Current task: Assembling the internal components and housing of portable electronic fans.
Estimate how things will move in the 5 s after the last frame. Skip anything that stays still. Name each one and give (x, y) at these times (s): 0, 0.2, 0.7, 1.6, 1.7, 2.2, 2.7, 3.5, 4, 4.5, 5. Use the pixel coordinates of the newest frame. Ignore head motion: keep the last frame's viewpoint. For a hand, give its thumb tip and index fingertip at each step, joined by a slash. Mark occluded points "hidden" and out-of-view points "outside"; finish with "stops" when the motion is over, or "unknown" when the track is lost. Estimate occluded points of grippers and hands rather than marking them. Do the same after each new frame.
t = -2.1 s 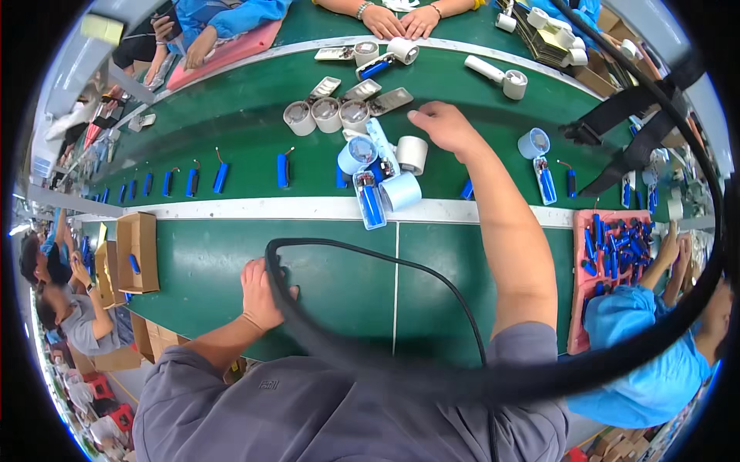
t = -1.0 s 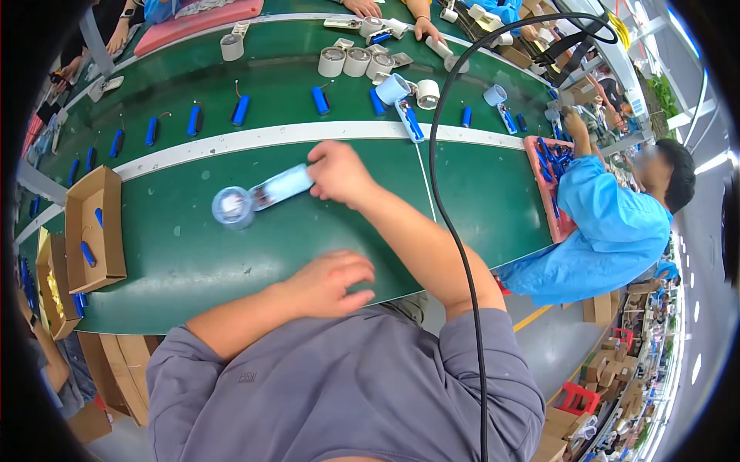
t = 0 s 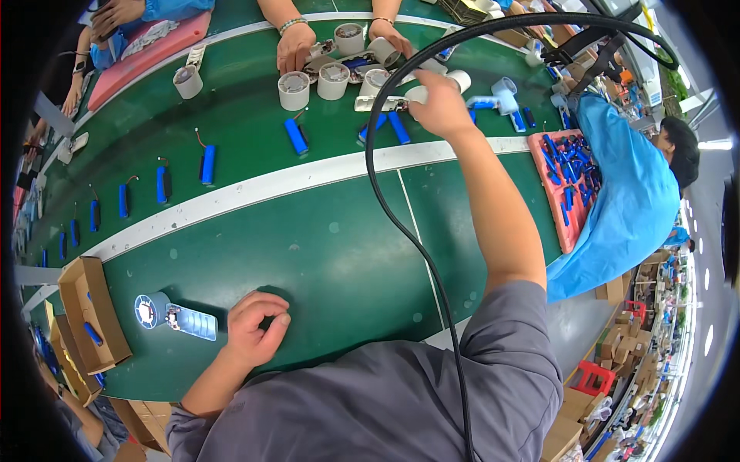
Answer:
white fan housing: (391, 102) (391, 102) (389, 107) (440, 116) (444, 114) (448, 103) (226, 291) (193, 340) stops
white fan housing: (377, 82) (377, 82) (385, 88) (440, 71) (440, 69) (428, 50) (178, 285) (163, 316) stops
white fan housing: (339, 77) (339, 77) (339, 77) (339, 77) (339, 77) (339, 77) (339, 77) (364, 85) (316, 86) (297, 74) (184, 286)
white fan housing: (298, 85) (298, 85) (298, 85) (298, 85) (298, 85) (298, 85) (298, 85) (339, 77) (316, 65) (297, 46) (150, 245)
left hand: (285, 315)/(281, 313) (285, 317)/(280, 315) (281, 315)/(277, 313) (283, 316)/(279, 315) (284, 315)/(279, 314) (284, 316)/(280, 314) (311, 338)/(306, 319) (304, 326)/(296, 312) (304, 325)/(297, 313) (311, 328)/(301, 312) (300, 330)/(288, 305)
right hand: (415, 101)/(416, 75) (407, 106)/(404, 69) (397, 112)/(396, 84) (432, 105)/(446, 92) (436, 102)/(447, 88) (441, 79)/(437, 70) (183, 285)/(174, 245) (377, 82)/(366, 68) (333, 97)/(331, 59) (307, 91)/(314, 58) (177, 274)/(161, 214)

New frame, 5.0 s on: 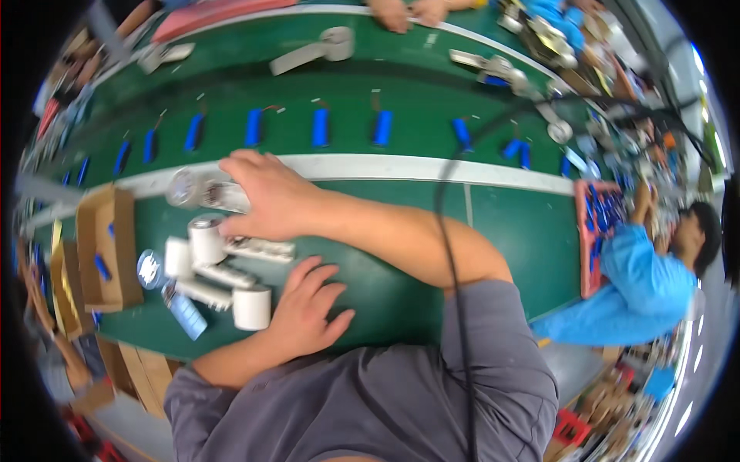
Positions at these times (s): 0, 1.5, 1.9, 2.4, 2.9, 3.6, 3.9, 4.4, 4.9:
white fan housing: (206, 192) (199, 177) stops
white fan housing: hidden (461, 77) (461, 77) (455, 63) (395, 39) (394, 42) (445, 61) (407, 73) (361, 180)
white fan housing: (316, 51) (316, 51) (316, 51) (316, 51) (316, 51) (316, 51) (316, 51) (414, 46) (343, 216)
left hand: (344, 314)/(341, 288) (328, 305)/(330, 293) unknown
right hand: (232, 229)/(230, 163) (538, 135)/(546, 126) (492, 92)/(500, 97) (434, 73)/(460, 65) (330, 51)/(381, 34) (399, 40)/(400, 33) (437, 59)/(456, 52) (410, 70)/(427, 62) (366, 224)/(378, 169)

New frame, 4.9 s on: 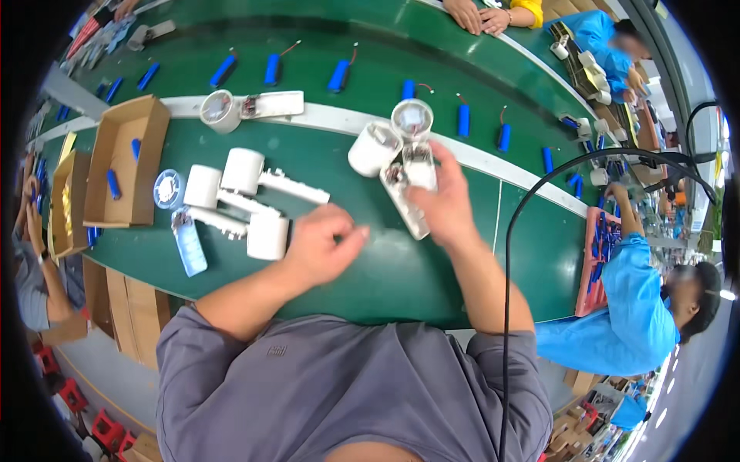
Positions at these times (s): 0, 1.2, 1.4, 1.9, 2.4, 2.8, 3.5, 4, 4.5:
white fan housing: (416, 144) (417, 208) (396, 204) (396, 201) (400, 223) (392, 211) (404, 212) (403, 204) (421, 224)
white fan housing: (390, 176) (351, 208) stops
blue battery with wire lead: (504, 137) (504, 137) (514, 151) (499, 192) (435, 284) hidden hidden (390, 296) (399, 285)
left hand: (358, 233)/(347, 239) (420, 206)/(420, 198) (397, 206)/(399, 196) (402, 206)/(397, 186) (412, 224)/(406, 201) (406, 217)/(401, 197) (409, 225)/(407, 203) (378, 184)/(408, 175) (404, 202)/(414, 209)
right hand: (408, 189)/(427, 142) (527, 135)/(524, 133) (505, 118)/(509, 117) (489, 145)/(482, 151) (415, 231)/(411, 242) (408, 234)/(408, 234) (412, 234)/(416, 235) (399, 275)/(401, 280) (414, 236)/(412, 244)

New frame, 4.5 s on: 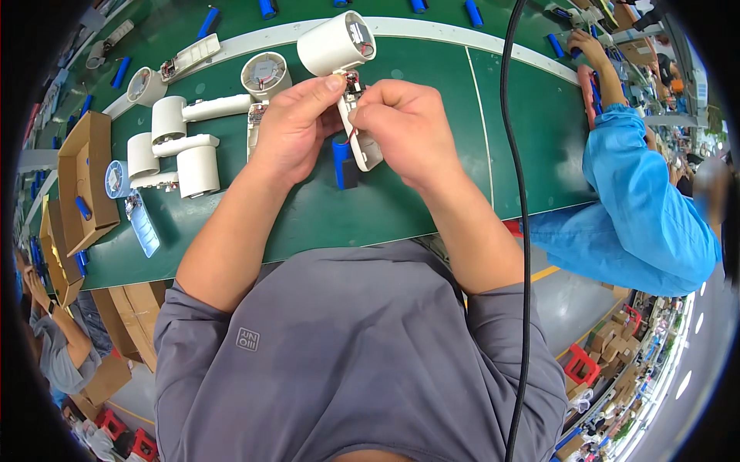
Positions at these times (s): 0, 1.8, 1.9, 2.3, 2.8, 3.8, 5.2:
white fan housing: (349, 83) (343, 84) (344, 85) (344, 84) (337, 82) (293, 58) (313, 84)
blue battery with wire lead: (343, 164) (339, 147) (340, 147) (342, 142) (337, 139) (327, 114) (346, 111)
left hand: (332, 77)/(354, 85) (340, 78)/(355, 73) (340, 78)/(355, 74) (354, 87)/(361, 76) (339, 76)/(352, 74) (269, 46)/(299, 36) (337, 86)/(338, 59)
right hand: (358, 110)/(360, 121) (355, 106)/(353, 118) (355, 107)/(352, 118) (362, 103)/(361, 115) (357, 104)/(359, 113) (361, 127)/(342, 120) (351, 131)/(371, 112)

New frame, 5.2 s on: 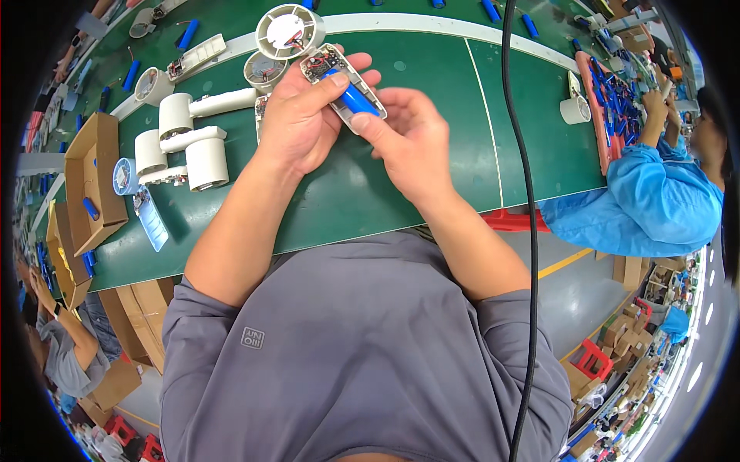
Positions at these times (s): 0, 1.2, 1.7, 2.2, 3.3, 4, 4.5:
white fan housing: (320, 66) outside outside outside outside outside hidden
white fan housing: (264, 83) (264, 83) (264, 83) (282, 82) (308, 67) (296, 63) (324, 56)
blue battery with wire lead: (353, 98) (497, 8) (501, 6) (507, 4) (507, 4) hidden hidden
blue battery with wire lead: hidden outside (465, 11) (425, 22) (380, 135) (356, 133) (337, 132)
left hand: (343, 74)/(342, 51) (398, 149)/(396, 122) (364, 113)/(355, 87) (302, 135)/(269, 89) (347, 92)/(333, 75) (302, 65)/(321, 48) (307, 63)/(339, 55)
right hand: (358, 118)/(377, 100) (489, 3)/(490, 10) outside outside (356, 103)/(352, 110) (361, 122)/(364, 122) (347, 104)/(348, 109)

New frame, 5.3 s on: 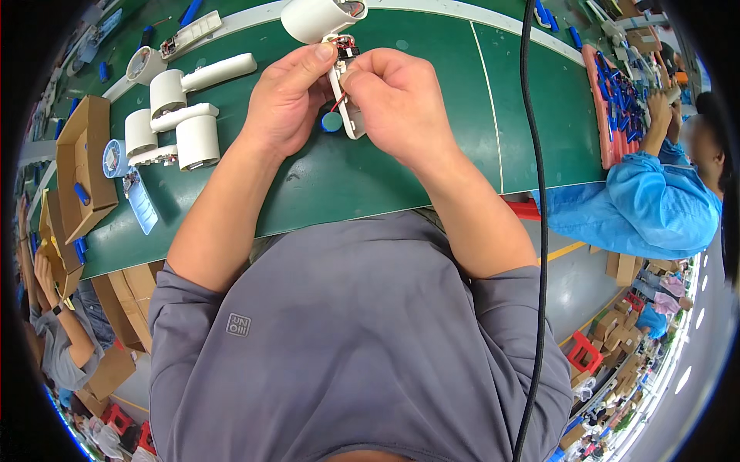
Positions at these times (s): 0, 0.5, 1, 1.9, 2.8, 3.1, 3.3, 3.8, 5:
white fan housing: (336, 53) (335, 52) (322, 43) (308, 45) (318, 46) (322, 47) (317, 44) (321, 41) outside
blue battery with wire lead: (332, 121) (327, 112) (320, 103) (332, 94) (326, 83) (344, 88) (350, 82) (359, 71) outside
left hand: (327, 41)/(348, 52) (332, 43)/(348, 51) (322, 39)/(336, 40) (288, 33)/(321, 32) (297, 37)/(334, 46) (334, 52)/(348, 50) (336, 57)/(347, 42) (334, 57)/(343, 39) (390, 114)/(391, 83)
right hand: (350, 71)/(347, 86) (348, 69)/(340, 82) (337, 56)/(334, 64) (350, 104)/(361, 97) (328, 101)/(350, 91) (335, 106)/(360, 95) (346, 110)/(373, 84) (359, 99)/(376, 92) (263, 22)/(264, 10)

